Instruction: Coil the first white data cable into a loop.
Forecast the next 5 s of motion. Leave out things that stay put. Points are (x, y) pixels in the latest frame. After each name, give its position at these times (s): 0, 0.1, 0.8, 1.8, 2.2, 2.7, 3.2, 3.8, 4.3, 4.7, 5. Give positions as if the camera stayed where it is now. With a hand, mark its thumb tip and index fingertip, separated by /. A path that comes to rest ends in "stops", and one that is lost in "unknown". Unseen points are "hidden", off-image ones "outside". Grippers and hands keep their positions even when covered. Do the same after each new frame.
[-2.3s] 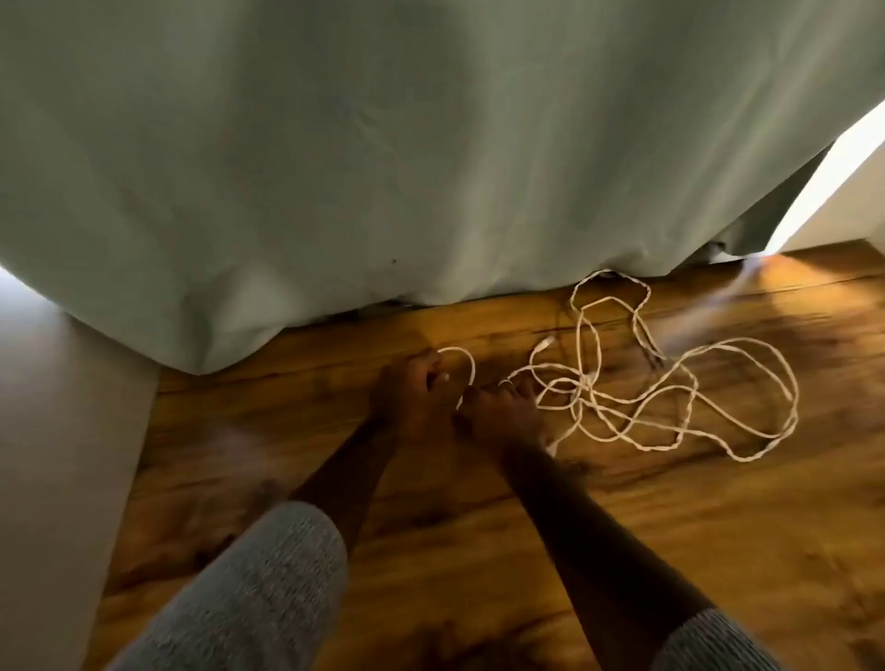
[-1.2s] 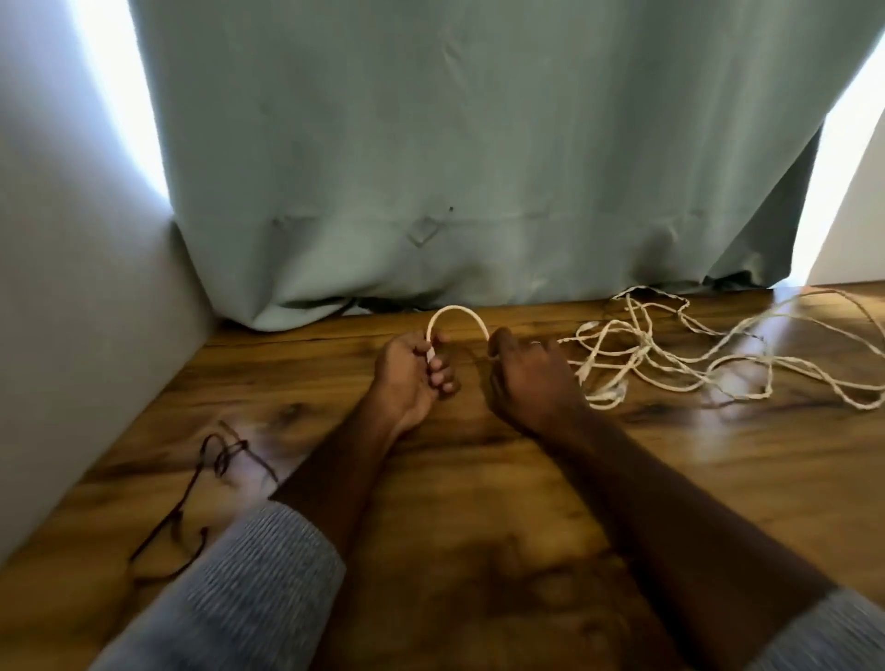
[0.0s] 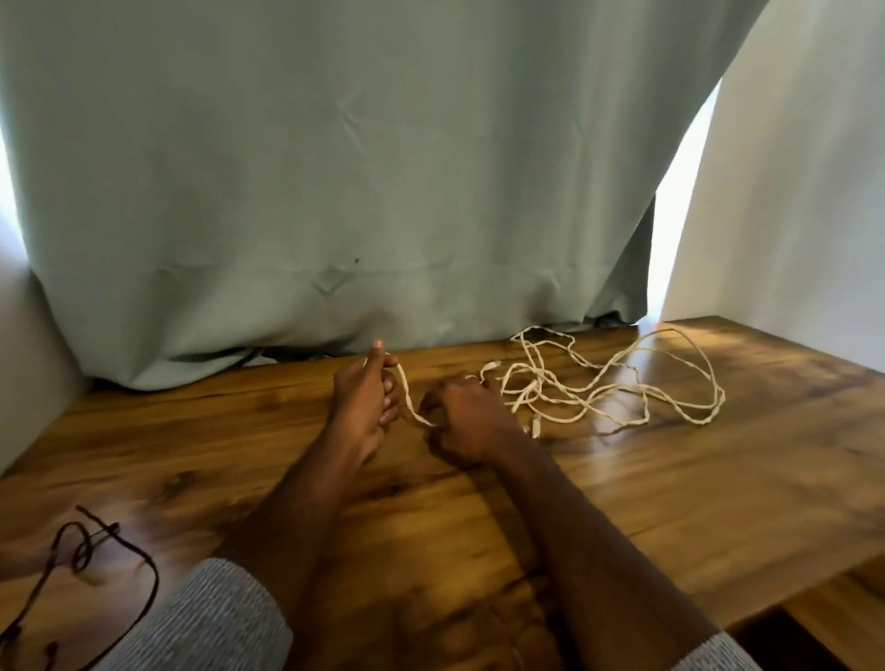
white data cable: (415, 412) (406, 404) (480, 337) (453, 276) (426, 200) (440, 275) (451, 246) (481, 141) (463, 189) (443, 235) (431, 237)
tangled white data cable: (608, 387) (608, 387) (579, 389) (533, 409) (502, 429) (488, 436) (480, 446) (481, 407) (479, 401) (476, 392) (477, 382)
left hand: (381, 342)/(397, 364) (365, 339)/(380, 357) (459, 322)/(478, 315) (376, 215)/(384, 223) (472, 279)/(460, 256) (422, 255)/(427, 261) (423, 226)/(434, 229) (465, 280)/(471, 283) (503, 326)/(509, 326) (480, 293)/(483, 300) (469, 262)/(471, 271)
right hand: (431, 433)/(423, 411) (438, 426)/(434, 409) (476, 323)/(469, 293) (485, 336)/(490, 331) (444, 243)/(442, 247) (531, 342)/(529, 328) (531, 331)/(529, 310) (528, 247)/(528, 251) (494, 262)/(494, 272) (548, 329)/(542, 329) (562, 320)/(563, 317)

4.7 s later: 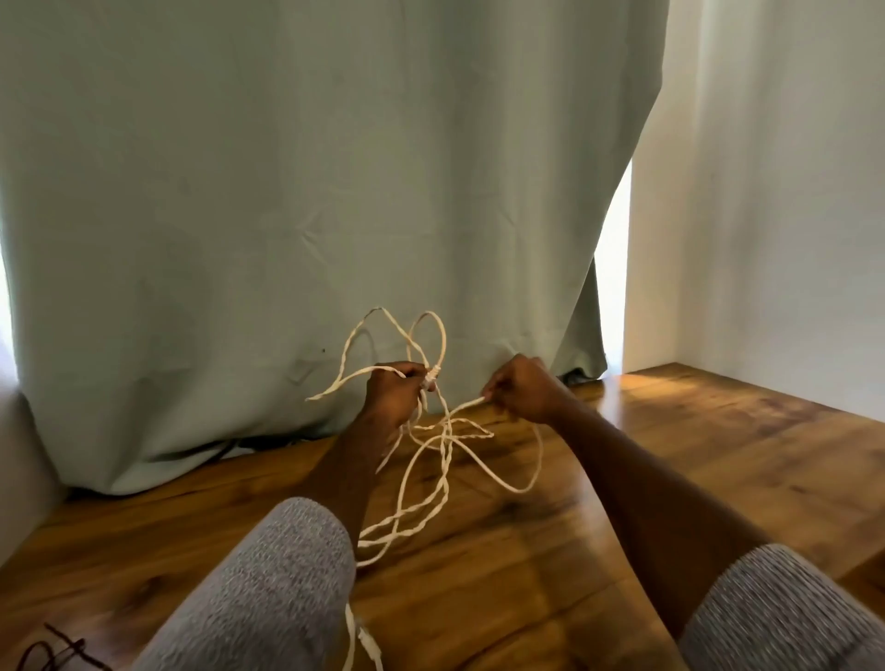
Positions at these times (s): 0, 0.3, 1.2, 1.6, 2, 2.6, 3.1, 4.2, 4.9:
white data cable: (394, 325) (383, 327) (400, 285) (388, 292) (412, 292) (388, 302) (385, 307) (381, 320) (439, 347)
tangled white data cable: (442, 463) (445, 453) (433, 477) (485, 475) (487, 471) (481, 502) (454, 502) (505, 497) (505, 497)
left hand: (431, 373)/(434, 379) (418, 347)/(422, 354) (424, 298)/(431, 306) (440, 345)/(439, 351) (445, 350)/(446, 358) (400, 320)/(411, 317) (404, 328)/(411, 324) (376, 321)/(384, 318) (448, 396)/(455, 403)
right hand: (496, 400)/(492, 399) (510, 389)/(511, 386) (477, 442)/(470, 407) (484, 388)/(485, 345) (491, 324)/(484, 312) (471, 413)/(478, 398) (461, 474)/(468, 477) (499, 415)/(506, 385) (448, 369)/(457, 383)

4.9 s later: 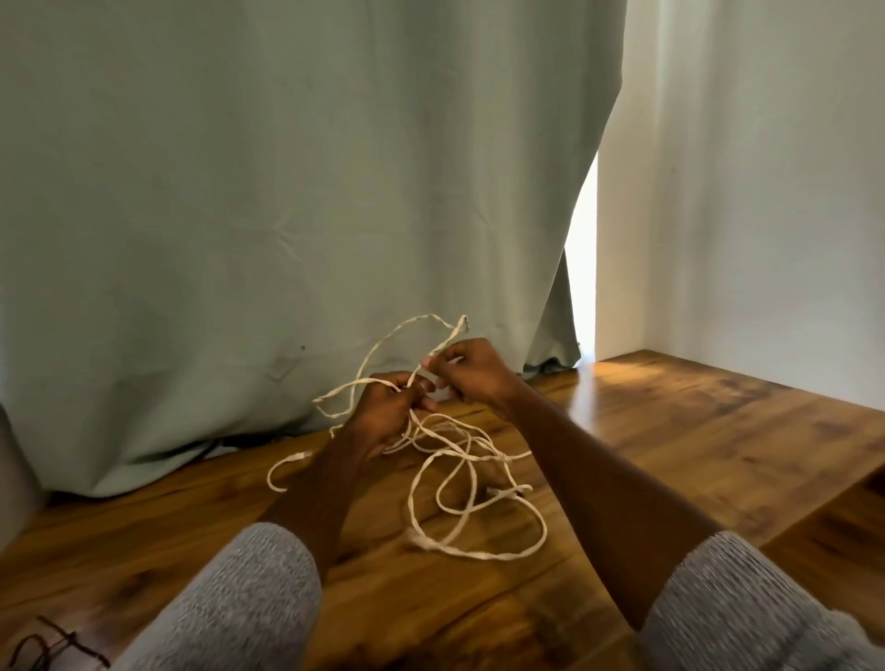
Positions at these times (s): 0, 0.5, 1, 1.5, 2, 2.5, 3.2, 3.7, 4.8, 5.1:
white data cable: (415, 339) (365, 338) (408, 363) (406, 418) (363, 441) (336, 442) (337, 477) (348, 464) (337, 472) (340, 466)
left hand: (425, 386)/(432, 393) (372, 355)/(382, 362) (452, 363)/(430, 380) (397, 388)/(406, 406) (334, 420)/(340, 436) (322, 426)/(359, 434) (311, 418)/(332, 412) (350, 452)/(351, 477) (320, 446)/(309, 497) (323, 448)/(329, 475)
right hand: (424, 360)/(433, 373) (442, 434)/(444, 432) (484, 380)/(488, 393) (403, 425)/(409, 403) (349, 454)/(353, 462) (339, 448)/(341, 444) (349, 483)/(349, 480) (336, 471)/(343, 460) (344, 452)/(338, 468) (338, 444)/(330, 467)

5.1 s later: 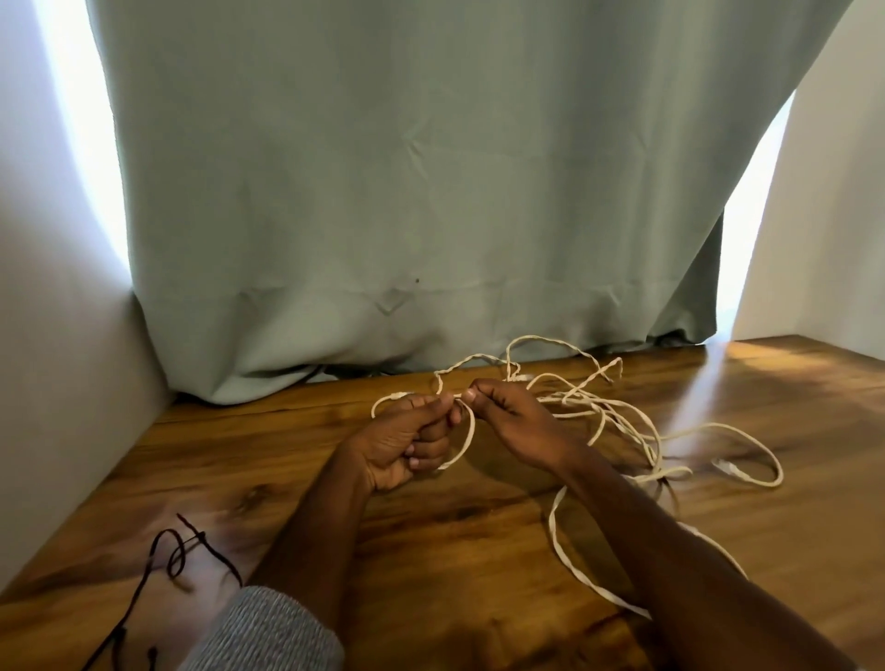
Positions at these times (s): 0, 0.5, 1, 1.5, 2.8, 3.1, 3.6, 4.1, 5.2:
white data cable: (467, 415) (441, 375) (418, 362) (421, 401) (466, 378) (470, 388) (460, 385) (438, 358) (470, 413)
left hand: (450, 391)/(456, 422) (407, 354)/(431, 373) (370, 348)/(404, 331) (385, 351)/(394, 356) (430, 356)/(436, 388) (448, 357)/(447, 394) (419, 349)/(438, 375) (395, 339)/(427, 328) (473, 377)/(473, 408)
right hand: (464, 390)/(456, 414) (480, 388)/(487, 412) (460, 395)/(457, 404) (440, 436)/(443, 428) (474, 368)/(459, 383) (477, 359)/(473, 395) (482, 369)/(460, 389) (464, 386)/(461, 408) (471, 395)/(477, 385)

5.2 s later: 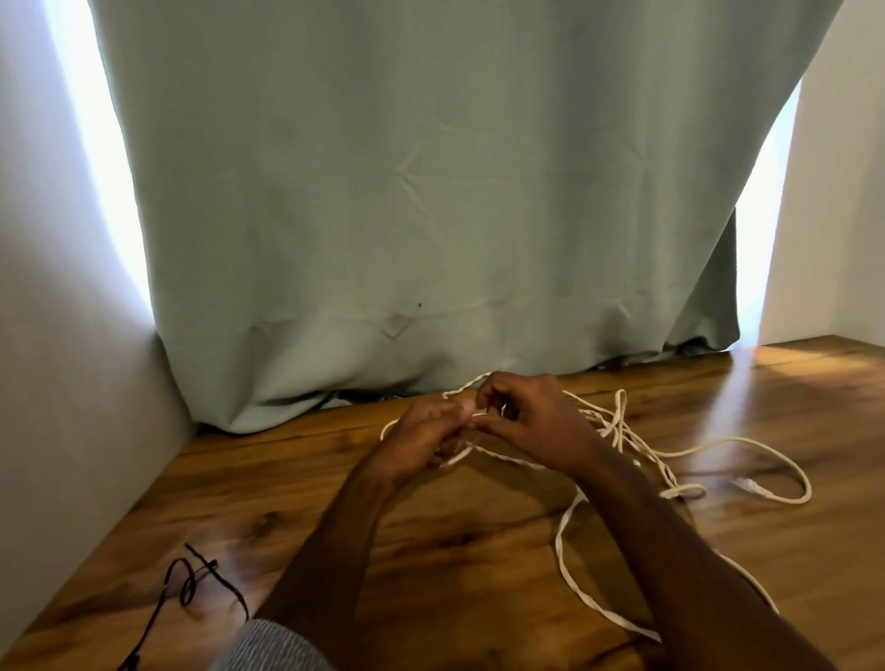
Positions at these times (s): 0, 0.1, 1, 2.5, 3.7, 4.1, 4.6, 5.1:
white data cable: (467, 436) (465, 444) (456, 407) (467, 419) (465, 391) (444, 372) (454, 385) (463, 396)
left hand: (469, 399)/(471, 431) (467, 407)/(461, 435) (412, 380)/(417, 405) (438, 380)/(442, 404) (418, 359)/(451, 355) (393, 351)/(419, 346) (464, 369)/(475, 381) (469, 389)/(479, 391)
right hand: (467, 418)/(474, 407) (470, 415)/(482, 408) (455, 410)/(438, 404) (483, 377)/(480, 405) (479, 384)/(471, 389) (480, 389)/(465, 398) (466, 480)/(461, 464) (474, 473)/(460, 456)

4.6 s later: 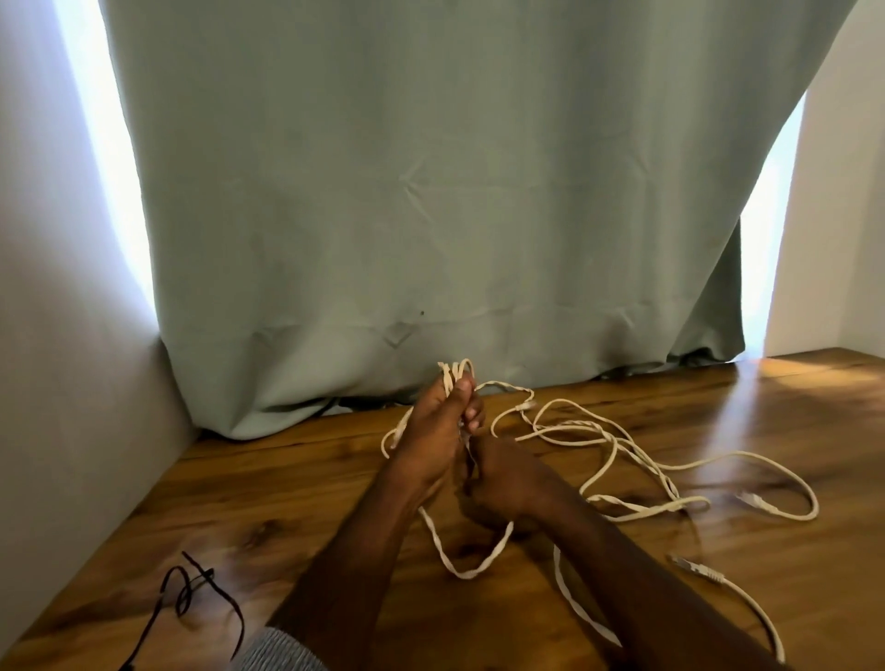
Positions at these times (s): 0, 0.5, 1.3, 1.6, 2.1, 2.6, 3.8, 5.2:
white data cable: (455, 394) (464, 406) (481, 405) (468, 420) (461, 441) (432, 432) (469, 423) (439, 402)
left hand: (465, 378)/(476, 391) (471, 399)/(481, 401) (464, 398)/(479, 414) (450, 394)/(457, 413) (449, 414)/(448, 435) (414, 413)/(417, 425) (441, 382)/(451, 410) (410, 359)/(460, 373)
right hand: (466, 490)/(461, 475) (474, 484)/(461, 466) (533, 365)/(527, 346) (498, 398)/(516, 333) (490, 434)/(467, 398) (475, 419)/(465, 390) (466, 398)/(454, 403) (494, 389)/(474, 401)

